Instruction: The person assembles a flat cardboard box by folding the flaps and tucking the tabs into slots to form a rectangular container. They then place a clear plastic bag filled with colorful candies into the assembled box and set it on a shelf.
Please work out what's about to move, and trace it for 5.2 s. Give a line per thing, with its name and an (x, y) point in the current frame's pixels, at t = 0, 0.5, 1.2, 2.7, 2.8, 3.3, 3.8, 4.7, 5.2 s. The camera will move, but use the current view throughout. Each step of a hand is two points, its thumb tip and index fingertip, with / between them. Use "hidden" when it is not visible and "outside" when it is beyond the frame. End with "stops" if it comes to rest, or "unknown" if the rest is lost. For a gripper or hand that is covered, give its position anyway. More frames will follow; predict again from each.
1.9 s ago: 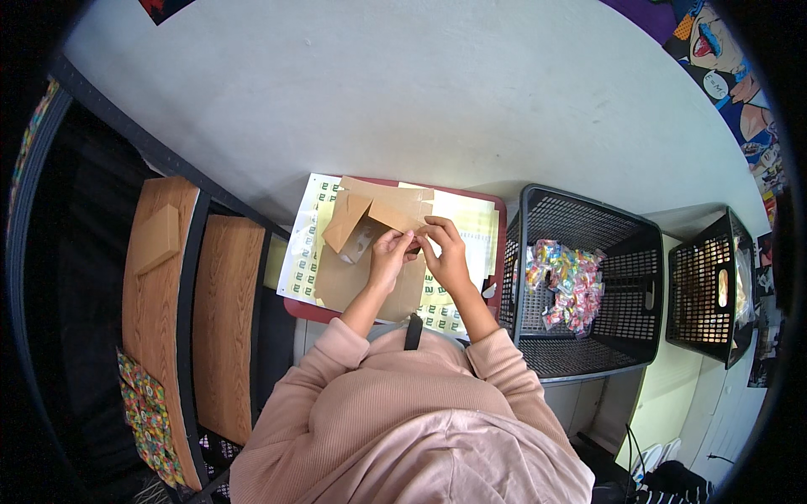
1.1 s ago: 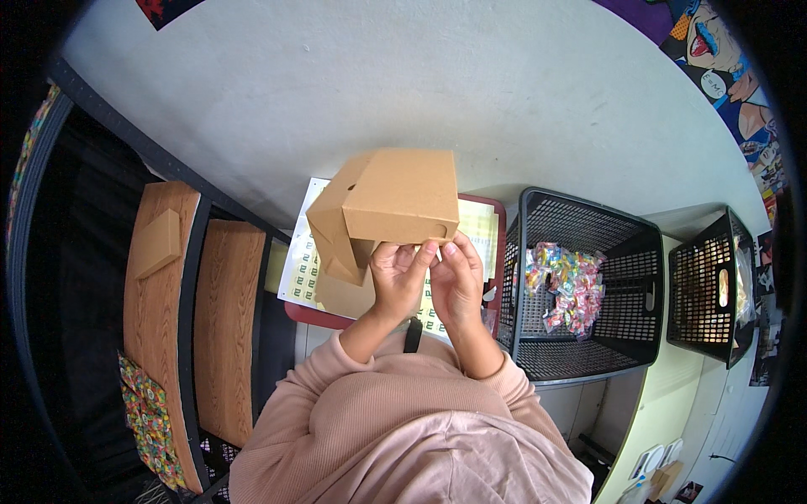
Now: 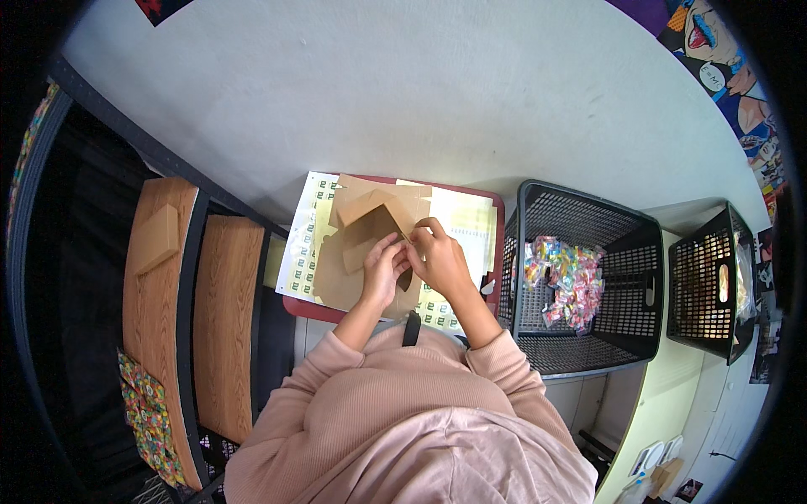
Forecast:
brown cardboard box with hinged lid: (376, 229) (372, 261) (375, 259) (359, 291) (358, 291) (356, 291) (359, 293) (379, 235) (384, 238)
left hand: (397, 243)/(399, 235) (413, 268)/(420, 257) (422, 258)/(424, 244) (377, 236)/(410, 237) (378, 236)/(411, 236) (377, 236)/(410, 236) (370, 232)/(405, 233) (421, 254)/(424, 242) (427, 243)/(430, 239)
right hand: (413, 249)/(418, 241) (425, 274)/(430, 268) (435, 263)/(436, 252) (440, 240)/(448, 239) (439, 241)/(447, 240) (433, 241)/(433, 233) (438, 243)/(436, 235) (432, 251)/(433, 244) (439, 243)/(440, 237)

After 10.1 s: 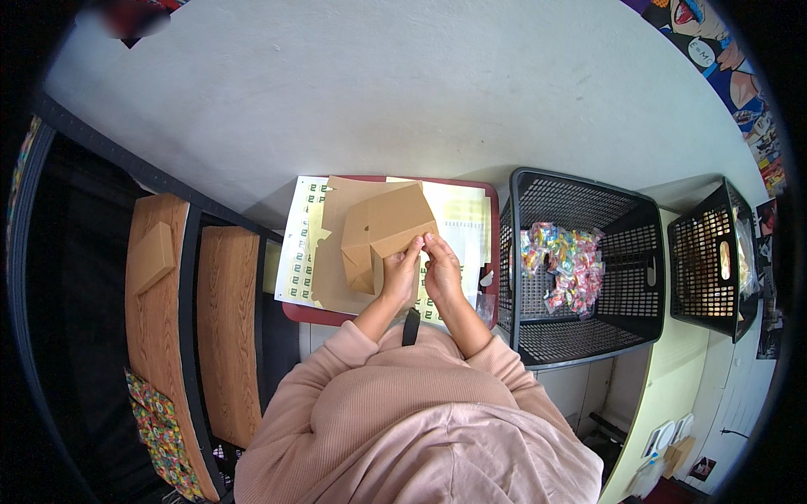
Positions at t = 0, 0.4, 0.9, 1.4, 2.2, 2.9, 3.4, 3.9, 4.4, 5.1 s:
brown cardboard box with hinged lid: (385, 231) (383, 230) (385, 231) (388, 230) (443, 230) (421, 242) (395, 260) (379, 264) (251, 253) (283, 270)
left hand: (418, 238)/(421, 235) (415, 238)/(419, 238) (419, 238)/(425, 238) (421, 240)/(425, 237) (432, 293)/(445, 285) (113, 424)/outside (381, 295)/(361, 239) (319, 252)/(329, 241) (224, 285)/(243, 269) (250, 311)/(266, 294)
right hand: (429, 238)/(425, 233) (429, 236)/(426, 233) (430, 236)/(427, 234) (431, 236)/(425, 235) (464, 238)/(458, 235) (458, 232)/(455, 225) (432, 241)/(423, 243) (468, 251)/(491, 222) (418, 251)/(423, 246) (331, 276)/(324, 247)

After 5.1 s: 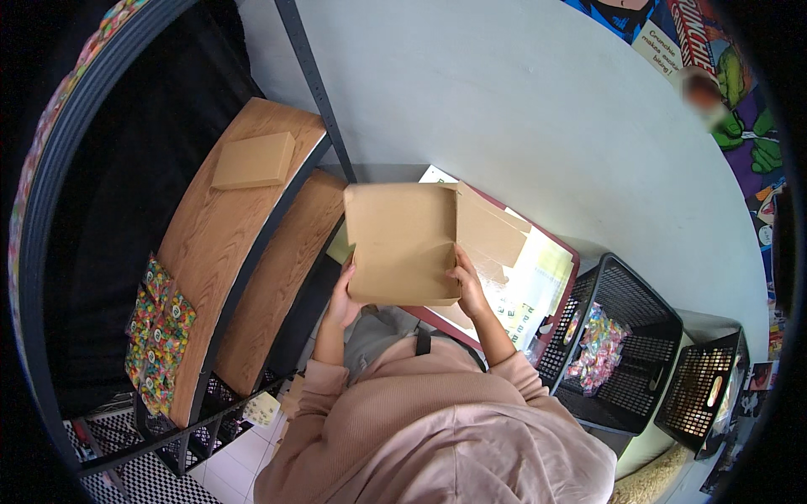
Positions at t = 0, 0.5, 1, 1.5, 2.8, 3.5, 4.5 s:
brown cardboard box with hinged lid: (402, 244) (378, 231) (258, 358) (222, 425) (215, 278) (217, 283) (214, 366)
clear bag of colorful candies: (175, 310) (175, 310) (175, 310) (175, 310) (209, 321) (186, 345) (220, 405)
left hand: (348, 266)/(366, 256) (323, 273)/(349, 261) (268, 415)/(270, 388) (256, 467)/(249, 446) (222, 329)/(213, 319) (222, 333)/(219, 320) (230, 414)/(232, 389)
right hand: (451, 271)/(448, 242) (427, 242)/(426, 225) (325, 282)/(315, 268) (214, 316)/(214, 301) (229, 308)/(217, 276) (220, 340)/(195, 321) (165, 240)/(167, 218)

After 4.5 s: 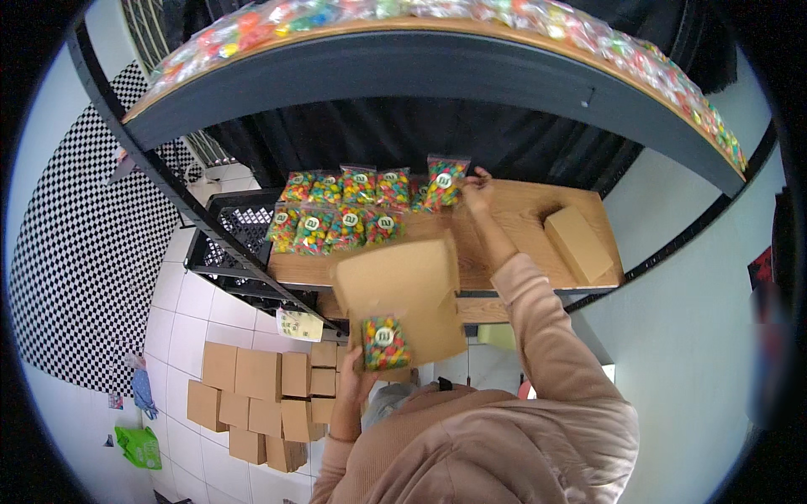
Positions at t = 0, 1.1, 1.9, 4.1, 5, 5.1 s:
brown cardboard box with hinged lid: (400, 302) (481, 236) stops
clear bag of colorful candies: (385, 341) (451, 262) (447, 258) (451, 265) stops
clear bag of colorful candies: (444, 183) (492, 264) (486, 266) (498, 269) stops
clear bag of colorful candies: (420, 195) (420, 195) (420, 195) (438, 193) (485, 121) (497, 109)
left hand: (362, 344)/(381, 329) (473, 295)/(472, 265) (463, 307)/(473, 269) unknown
right hand: (467, 179)/(484, 170) (489, 272)/(487, 246) (477, 282)/(488, 247) (431, 172)/(454, 175) (489, 122)/(494, 118) (504, 107)/(508, 107)

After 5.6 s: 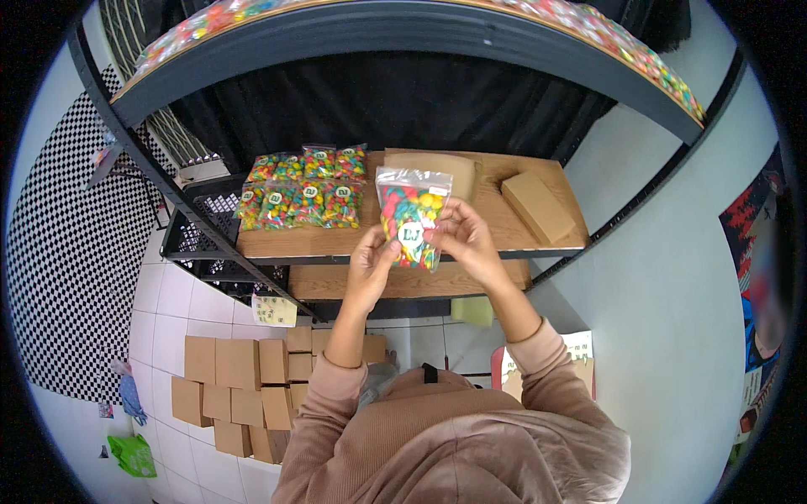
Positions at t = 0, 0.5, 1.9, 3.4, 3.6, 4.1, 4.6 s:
brown cardboard box with hinged lid: (441, 183) (441, 183) (441, 183) (430, 200) (426, 200) (431, 209) (532, 358)
clear bag of colorful candies: (452, 231) (452, 231) (452, 231) (452, 231) (452, 231) (454, 242) (528, 389)
clear bag of colorful candies: (412, 220) (436, 255) (421, 291) (418, 226) (413, 224) (418, 233) (507, 361)
left hand: (397, 244)/(395, 224) (431, 275)/(423, 253) (414, 292)/(416, 286) (399, 228)/(383, 211) (396, 216)/(378, 203) (409, 223)/(395, 201) (502, 301)/(516, 313)
right hand: (426, 236)/(432, 203) (445, 295)/(447, 265) (431, 304)/(431, 284) (402, 240)/(409, 213) (407, 238)/(418, 205) (466, 225)/(472, 217) (560, 396)/(558, 378)

